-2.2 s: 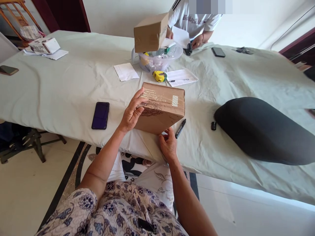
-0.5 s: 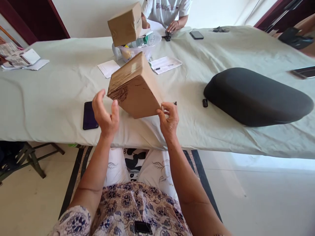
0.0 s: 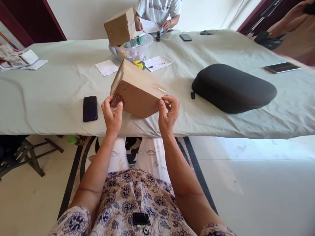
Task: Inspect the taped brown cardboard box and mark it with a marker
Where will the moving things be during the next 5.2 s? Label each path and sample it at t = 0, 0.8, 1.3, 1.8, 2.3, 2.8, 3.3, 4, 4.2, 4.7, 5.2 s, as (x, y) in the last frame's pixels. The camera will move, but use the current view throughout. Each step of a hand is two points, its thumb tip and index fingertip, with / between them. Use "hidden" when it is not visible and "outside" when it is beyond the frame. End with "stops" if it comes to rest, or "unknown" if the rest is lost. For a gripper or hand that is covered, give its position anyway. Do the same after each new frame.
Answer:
taped brown cardboard box with scribbles: (137, 90) (136, 108) (136, 109) (136, 116) (136, 117) (135, 118) (136, 117) (134, 112) (137, 111) (136, 112) (134, 116)
left hand: (120, 104)/(114, 98) (126, 111)/(119, 102) (133, 114)/(119, 105) (126, 119)/(118, 109) (129, 122)/(118, 111) (126, 122)/(118, 111) (130, 123)/(118, 111) (140, 132)/(132, 115) (148, 138)/(136, 118) (136, 134)/(130, 115) (132, 134)/(122, 117)
right hand: (162, 101)/(161, 99) (147, 109)/(155, 109) (139, 111)/(152, 110) (163, 119)/(161, 118) (164, 120)/(160, 120) (160, 121)/(160, 118) (154, 123)/(159, 120) (145, 134)/(147, 129) (142, 134)/(145, 129) (156, 120)/(156, 123) (147, 134)/(150, 138)

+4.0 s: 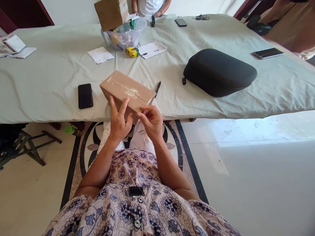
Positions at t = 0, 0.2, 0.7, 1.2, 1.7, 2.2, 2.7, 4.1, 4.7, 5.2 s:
taped brown cardboard box with scribbles: (127, 94) (130, 93) (129, 95) (127, 97) (129, 100) (129, 102) (129, 109) (129, 93) (130, 96) (131, 99)
left hand: (133, 112)/(126, 98) (141, 118)/(130, 100) (130, 115)/(124, 98) (126, 114)/(116, 100) (138, 127)/(119, 106) (134, 128)/(118, 109) (124, 138)/(115, 119) (115, 105)/(106, 89) (118, 112)/(110, 104) (103, 105)/(104, 95)
right hand: (137, 113)/(140, 109) (135, 113)/(138, 110) (148, 101)/(149, 105) (139, 112)/(143, 118) (133, 124)/(137, 129) (130, 126)/(136, 132) (139, 113)/(145, 118) (149, 112)/(148, 109) (148, 114)/(149, 113) (148, 115)/(151, 114)

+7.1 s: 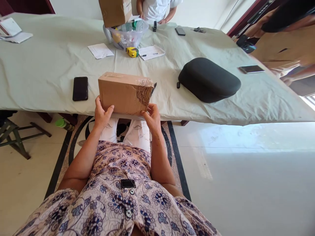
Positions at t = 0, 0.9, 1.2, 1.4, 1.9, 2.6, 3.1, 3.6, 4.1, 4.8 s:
black marker pen: (155, 87) (155, 87) (155, 87) (151, 90) (158, 91) (160, 93) (152, 101) (158, 93) (155, 92) (155, 95)
left hand: (113, 107)/(103, 95) (114, 109)/(103, 97) (112, 106)/(101, 95) (111, 106)/(102, 95) (110, 102)/(103, 95) (108, 104)/(103, 95) (108, 102)/(102, 94) (107, 104)/(102, 97) (95, 106)/(92, 96) (81, 90)/(77, 92)
right hand: (142, 112)/(145, 106) (143, 97)/(145, 100) (151, 91)/(144, 96) (152, 87)/(154, 86) (157, 93)/(157, 90) (156, 95)/(154, 93) (148, 96)/(147, 99) (154, 92)/(156, 89) (153, 95)/(156, 91) (160, 98)/(159, 96)

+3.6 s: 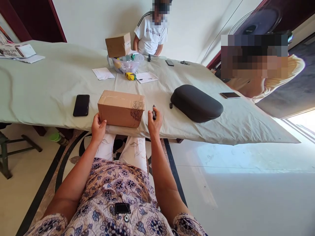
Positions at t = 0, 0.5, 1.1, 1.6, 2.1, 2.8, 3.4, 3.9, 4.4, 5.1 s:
black smartphone with purple-tinted screen: (81, 106) (81, 106) (84, 105) (89, 103) (77, 116) (134, 133) (136, 133) hidden hidden (84, 115)
left hand: (106, 120)/(102, 113) (94, 121)/(92, 112) (82, 105)/(78, 107) (85, 97)/(83, 97) (70, 121)/(68, 121) (123, 137)/(121, 135) (125, 138)/(123, 135) unknown
right hand: (150, 112)/(151, 109) (149, 114)/(152, 110) (155, 117)/(155, 115) (157, 118)/(156, 116) (156, 121)/(156, 119) (141, 153)/(132, 148) (136, 155)/(133, 149) (143, 137)/(141, 132) (143, 125)/(143, 123) (135, 126)/(139, 118)

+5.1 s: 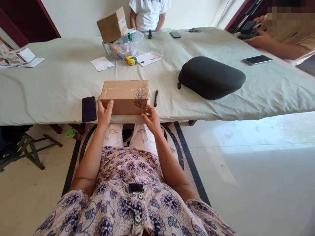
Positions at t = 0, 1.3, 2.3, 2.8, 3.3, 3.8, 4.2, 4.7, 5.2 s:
left hand: (111, 101)/(103, 94) (120, 109)/(109, 97) (120, 110)/(97, 96) (121, 106)/(106, 98) (111, 106)/(105, 98) (115, 108)/(106, 99) (118, 109)/(107, 96) (127, 113)/(122, 100) (124, 110)/(122, 100)
right hand: (140, 113)/(144, 105) (144, 117)/(143, 111) (136, 108)/(151, 95) (136, 103)/(145, 95) (142, 109)/(145, 100) (142, 111)/(147, 102) (140, 109)/(141, 99) (122, 113)/(120, 107) (140, 101)/(142, 99)

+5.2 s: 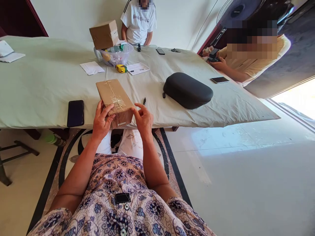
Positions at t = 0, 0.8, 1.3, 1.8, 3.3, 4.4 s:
right hand: (130, 107)/(133, 105) (131, 114)/(129, 110) (129, 116)/(128, 109) (128, 120)/(127, 111) (123, 120)/(122, 110) (120, 117)/(130, 99)

